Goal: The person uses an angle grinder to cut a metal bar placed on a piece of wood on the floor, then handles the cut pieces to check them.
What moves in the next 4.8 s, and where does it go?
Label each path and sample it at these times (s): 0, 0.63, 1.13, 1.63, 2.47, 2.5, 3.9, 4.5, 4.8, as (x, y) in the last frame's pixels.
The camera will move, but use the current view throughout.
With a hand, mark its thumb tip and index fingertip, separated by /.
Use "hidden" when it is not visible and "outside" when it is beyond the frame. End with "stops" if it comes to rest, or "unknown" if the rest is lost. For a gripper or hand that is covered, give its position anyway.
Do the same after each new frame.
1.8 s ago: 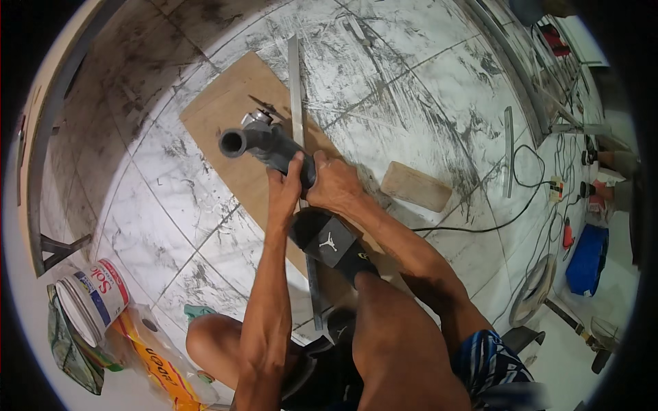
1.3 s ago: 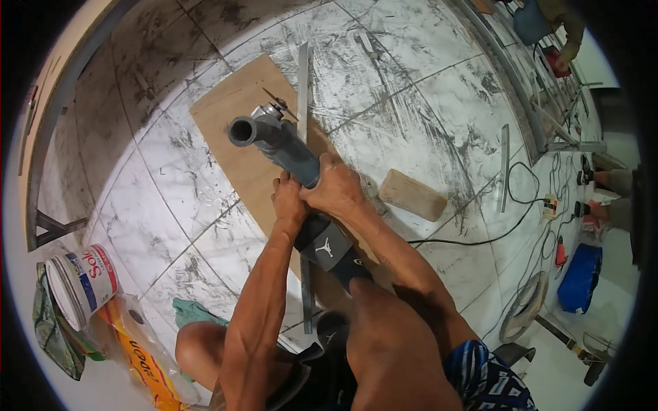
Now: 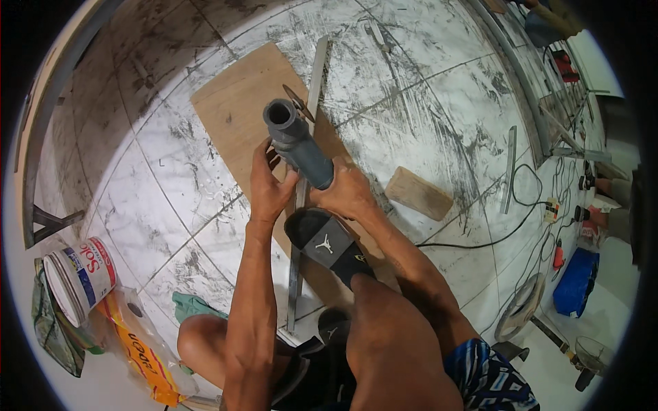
left hand: (294, 165)/(270, 138) (285, 165)/(279, 166) (323, 148)/(290, 157) stops

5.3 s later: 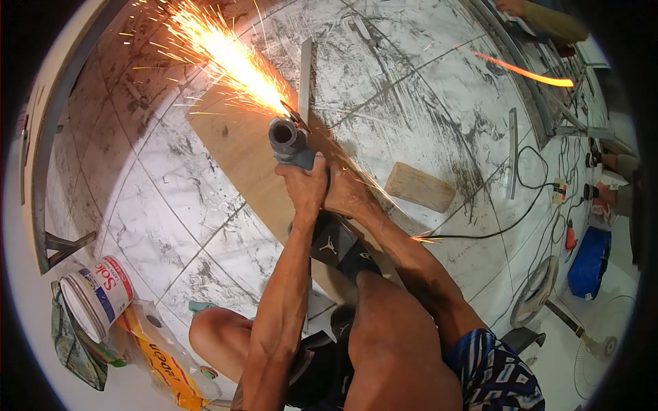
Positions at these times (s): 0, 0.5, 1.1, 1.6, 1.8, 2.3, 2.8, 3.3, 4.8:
gray-blue angle grinder: (295, 151) (296, 151) (298, 151) (298, 152) (304, 153) (307, 157) (305, 157) (303, 158) (302, 149)
right hand: (313, 192)/(330, 165) (318, 191)/(327, 166) (316, 190)/(326, 165) (320, 190)/(328, 165) (322, 193)/(330, 170) (325, 195)/(336, 168) (326, 198)/(336, 173) (324, 198)/(339, 176) (325, 190)/(336, 165)

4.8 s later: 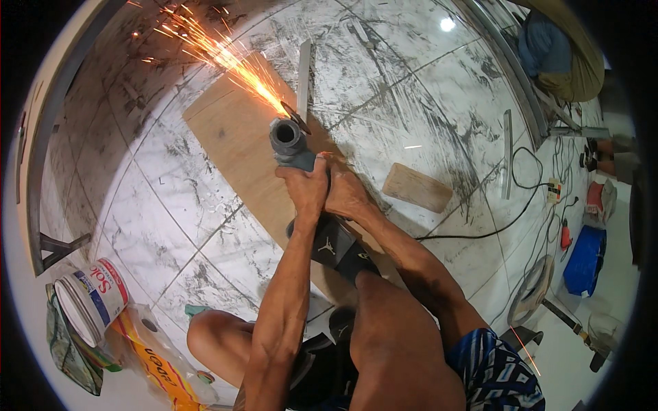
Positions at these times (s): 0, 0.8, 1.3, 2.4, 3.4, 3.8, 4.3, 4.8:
left hand: (316, 155)/(289, 168) (320, 159)/(294, 171) (322, 161)/(296, 172) (309, 153)/(280, 167) (319, 160)/(292, 172) (322, 164)/(295, 173) stops

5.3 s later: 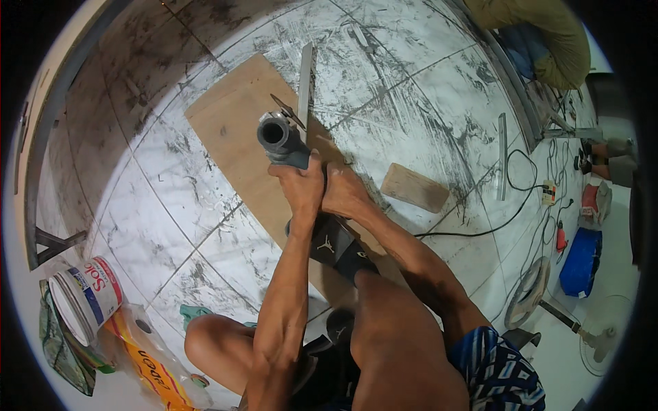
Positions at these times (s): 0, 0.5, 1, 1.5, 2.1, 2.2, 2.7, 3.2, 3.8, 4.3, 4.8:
gray-blue angle grinder: (289, 149) (279, 151) (341, 88) (368, 111) (357, 125) (349, 128) (287, 158) (277, 148) (275, 152) (279, 150) (282, 151)
long silver metal bar: (303, 107) (303, 107) (303, 107) (298, 136) (291, 141) (290, 139) (293, 105) stops
left hand: (312, 151)/(285, 165) (306, 150)/(279, 164) (297, 193)/(278, 185) (311, 189)/(294, 177) (303, 193)/(284, 176) (302, 192)/(284, 176) (276, 176)/(259, 151) (264, 169)/(253, 159) (302, 157)/(279, 173) (305, 159)/(279, 173) (307, 159)/(279, 172)
right hand: (318, 191)/(330, 176) (314, 190)/(325, 174) (348, 139)/(365, 118) (370, 162)/(386, 147) (363, 173)/(376, 156) (358, 177)/(372, 158) (309, 202)/(326, 180) (297, 192)/(314, 175) (305, 193)/(316, 174) stops

